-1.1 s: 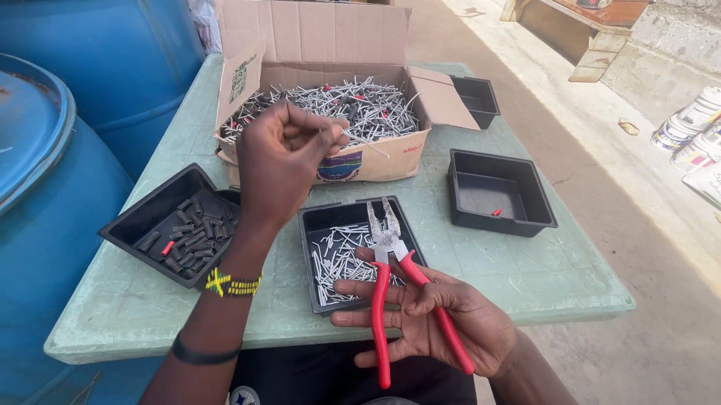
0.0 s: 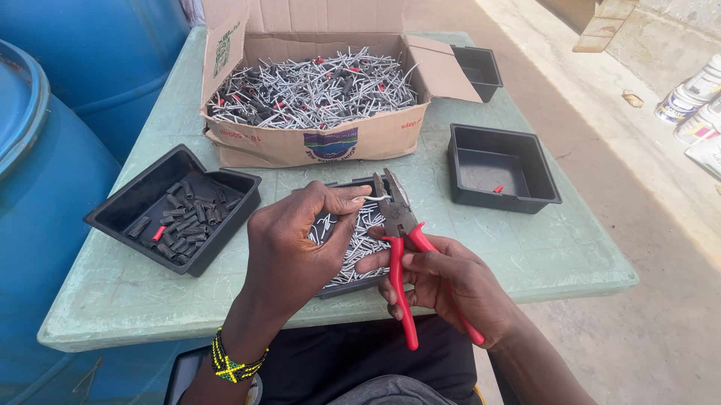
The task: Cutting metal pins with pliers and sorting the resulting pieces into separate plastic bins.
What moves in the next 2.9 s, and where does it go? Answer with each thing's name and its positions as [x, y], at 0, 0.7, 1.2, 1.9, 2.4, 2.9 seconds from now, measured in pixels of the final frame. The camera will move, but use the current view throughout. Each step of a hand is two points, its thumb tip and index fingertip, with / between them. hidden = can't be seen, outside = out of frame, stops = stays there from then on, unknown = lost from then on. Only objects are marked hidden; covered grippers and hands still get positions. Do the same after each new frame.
red-handled pliers: [406, 233] [420, 227] [387, 231] [388, 234] [388, 234] [406, 224]
bent metal pin: [373, 198] [390, 182] [357, 183] hidden hidden [362, 178]
left hand: [356, 205]/[350, 211] [364, 253]/[347, 239] [443, 362]/[435, 366] [440, 361]/[394, 381] [446, 400]/[409, 380] [406, 286]/[406, 288]
right hand: [400, 257]/[363, 235] [408, 241]/[386, 253] [378, 230]/[373, 243] [374, 245]/[384, 253] [371, 238]/[390, 264] [397, 261]/[371, 239]

